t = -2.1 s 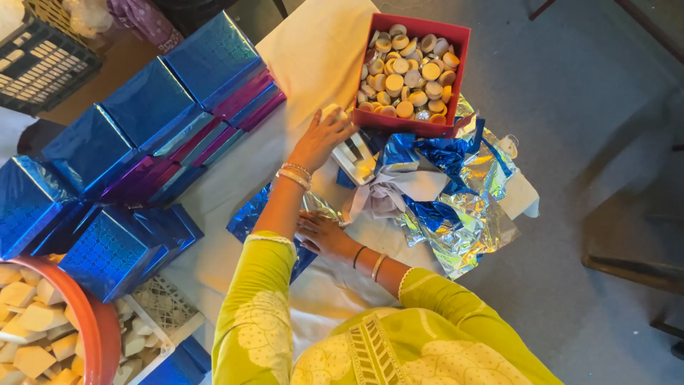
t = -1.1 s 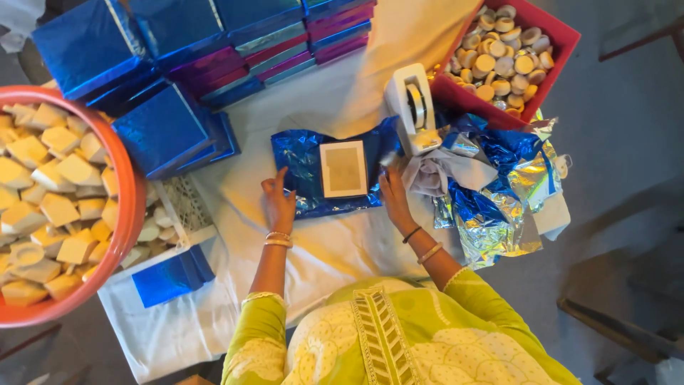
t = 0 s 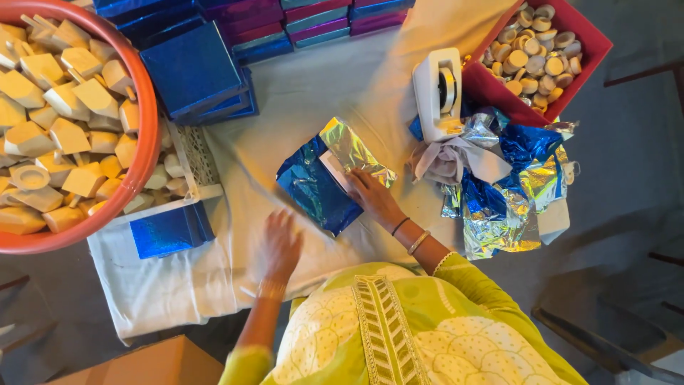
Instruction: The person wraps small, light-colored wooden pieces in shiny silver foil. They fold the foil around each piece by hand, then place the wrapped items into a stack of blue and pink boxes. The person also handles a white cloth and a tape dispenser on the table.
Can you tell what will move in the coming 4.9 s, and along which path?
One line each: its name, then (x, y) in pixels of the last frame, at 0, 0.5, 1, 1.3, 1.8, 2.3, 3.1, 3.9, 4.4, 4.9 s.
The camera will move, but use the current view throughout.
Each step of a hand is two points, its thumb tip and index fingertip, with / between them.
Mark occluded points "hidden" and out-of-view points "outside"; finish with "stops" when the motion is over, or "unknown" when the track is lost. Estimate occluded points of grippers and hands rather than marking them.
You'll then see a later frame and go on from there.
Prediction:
blue and silver foil sheet: (333, 178) (348, 179) (359, 169) stops
small flat white box: (341, 171) (360, 179) (368, 165) stops
white cloth: (457, 161) (457, 161) (457, 161) (457, 161) (457, 161) (457, 161) (467, 175) (509, 177) (516, 172) (516, 172)
left hand: (302, 233)/(292, 214) (342, 179)/(354, 154) (355, 174)/(359, 156) (354, 166)/(378, 146) (355, 168)/(371, 150) stops
right hand: (350, 194)/(347, 175) (381, 185)/(384, 160) (393, 170)/(384, 158) (391, 172)/(381, 159) (384, 167)/(384, 158) (398, 134)/(404, 127) (453, 194)/(456, 185) (521, 186)/(521, 168) (454, 126)/(458, 125) (455, 128)/(457, 128)

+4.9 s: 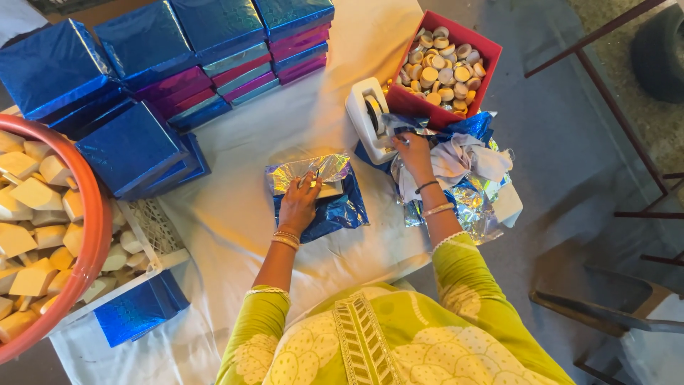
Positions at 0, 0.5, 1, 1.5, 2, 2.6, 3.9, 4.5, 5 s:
left hand: (311, 198)/(321, 178) (312, 199)/(320, 178) (313, 197)/(320, 178) (314, 197)/(320, 177) (314, 197)/(320, 178) (312, 199)/(318, 179) (306, 203)/(305, 184) (312, 203)/(310, 181) (310, 208)/(315, 182)
right hand: (394, 138)/(396, 138) (393, 144)/(393, 144) (400, 146)/(402, 146) (397, 159)/(399, 153) (394, 166)/(393, 167) (323, 178)/(325, 177) (323, 184)/(314, 178) (322, 181)/(319, 169) (323, 179)/(320, 169)

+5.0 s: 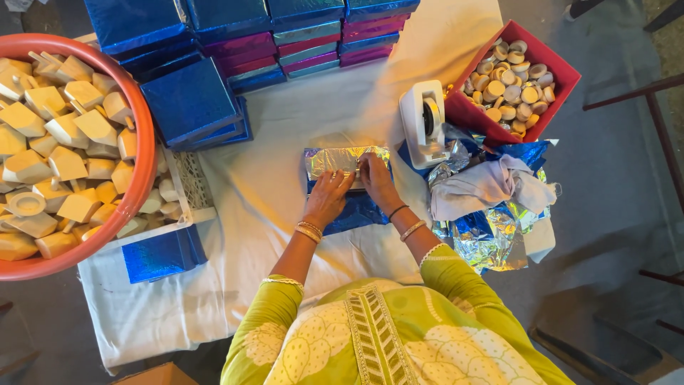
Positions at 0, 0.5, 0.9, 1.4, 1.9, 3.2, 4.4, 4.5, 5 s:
right hand: (361, 170)/(361, 160) (363, 172)/(360, 163) (360, 171)/(363, 163) (361, 176)/(357, 167) (359, 169)/(361, 158) (355, 164)/(355, 150) (372, 193)/(362, 174) (374, 196)/(363, 177) (366, 230)/(367, 207)

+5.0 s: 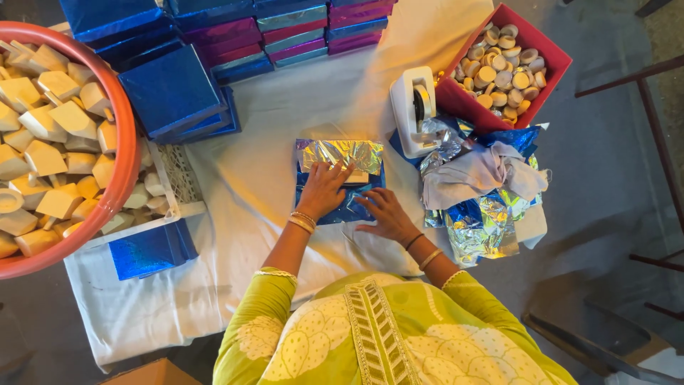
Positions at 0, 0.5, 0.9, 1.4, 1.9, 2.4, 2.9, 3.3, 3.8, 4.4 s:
blue and silver foil sheet: (340, 180) (336, 171) (332, 168) (332, 161) (334, 161) (334, 162) (341, 162) (336, 158) stops
left hand: (343, 189)/(353, 162) (350, 193)/(349, 165) (357, 192)/(348, 165) (327, 189)/(335, 163) (298, 152)/(297, 153) (346, 179)/(348, 159) (347, 178)/(349, 155) (349, 173)/(346, 149) stops
right hand: (357, 222)/(357, 199) (356, 163)/(356, 159) (354, 159)/(353, 155) (354, 161)/(349, 156) (352, 161)/(349, 153) (353, 161)/(350, 153) (371, 182)/(377, 174) (382, 155)/(382, 152) (382, 150)/(385, 140) (382, 167)/(388, 151)

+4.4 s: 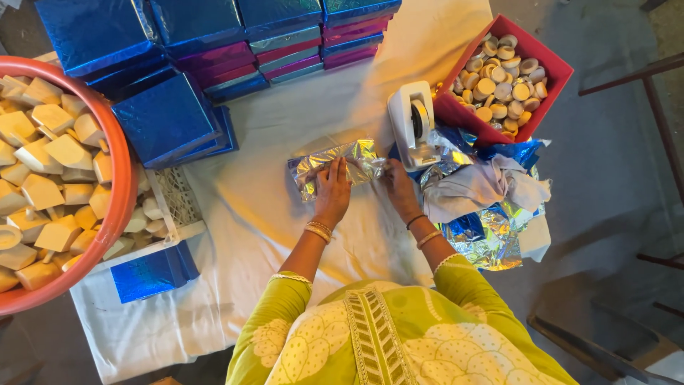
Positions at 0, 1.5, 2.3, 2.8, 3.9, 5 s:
left hand: (350, 182)/(342, 157) (309, 203)/(304, 197) (340, 182)/(339, 158) stops
right hand: (383, 176)/(388, 161) (343, 160)/(342, 151) (344, 151)/(342, 144) (431, 155)/(431, 152) (433, 166)/(440, 164) (346, 157)/(350, 156)

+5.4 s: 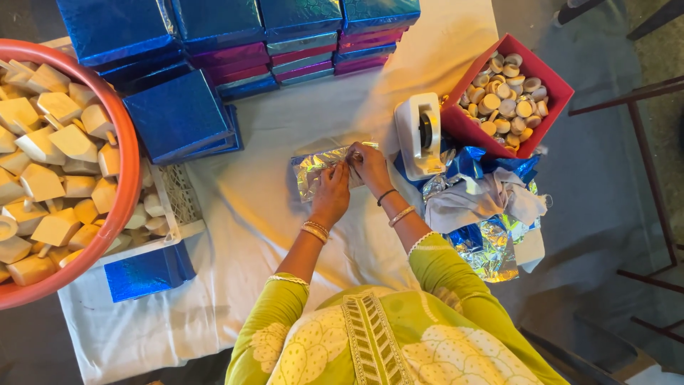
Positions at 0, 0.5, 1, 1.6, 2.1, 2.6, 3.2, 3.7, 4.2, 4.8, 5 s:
blue and silver foil sheet: (335, 171) (334, 170) (340, 170) (348, 165) (354, 164) (355, 169) (355, 168) (353, 171) (352, 171) stops
left hand: (346, 187)/(345, 163) (348, 186)/(345, 155) (344, 172)/(344, 150) (350, 159)/(340, 139) (350, 162)/(337, 136) (351, 159)/(341, 146) (347, 155)/(342, 145) (345, 154)/(341, 148) (344, 155)/(340, 150) (342, 166)/(323, 146) (334, 165)/(324, 153)
right hand: (350, 157)/(351, 152) (349, 157)/(360, 143) (388, 170)/(387, 181) (374, 162)/(388, 150) (368, 158)/(375, 138) (366, 157)/(373, 147) (371, 158)/(375, 147) (359, 167)/(367, 158) (369, 167)/(372, 164) (359, 171)/(357, 161) (358, 171)/(356, 162)

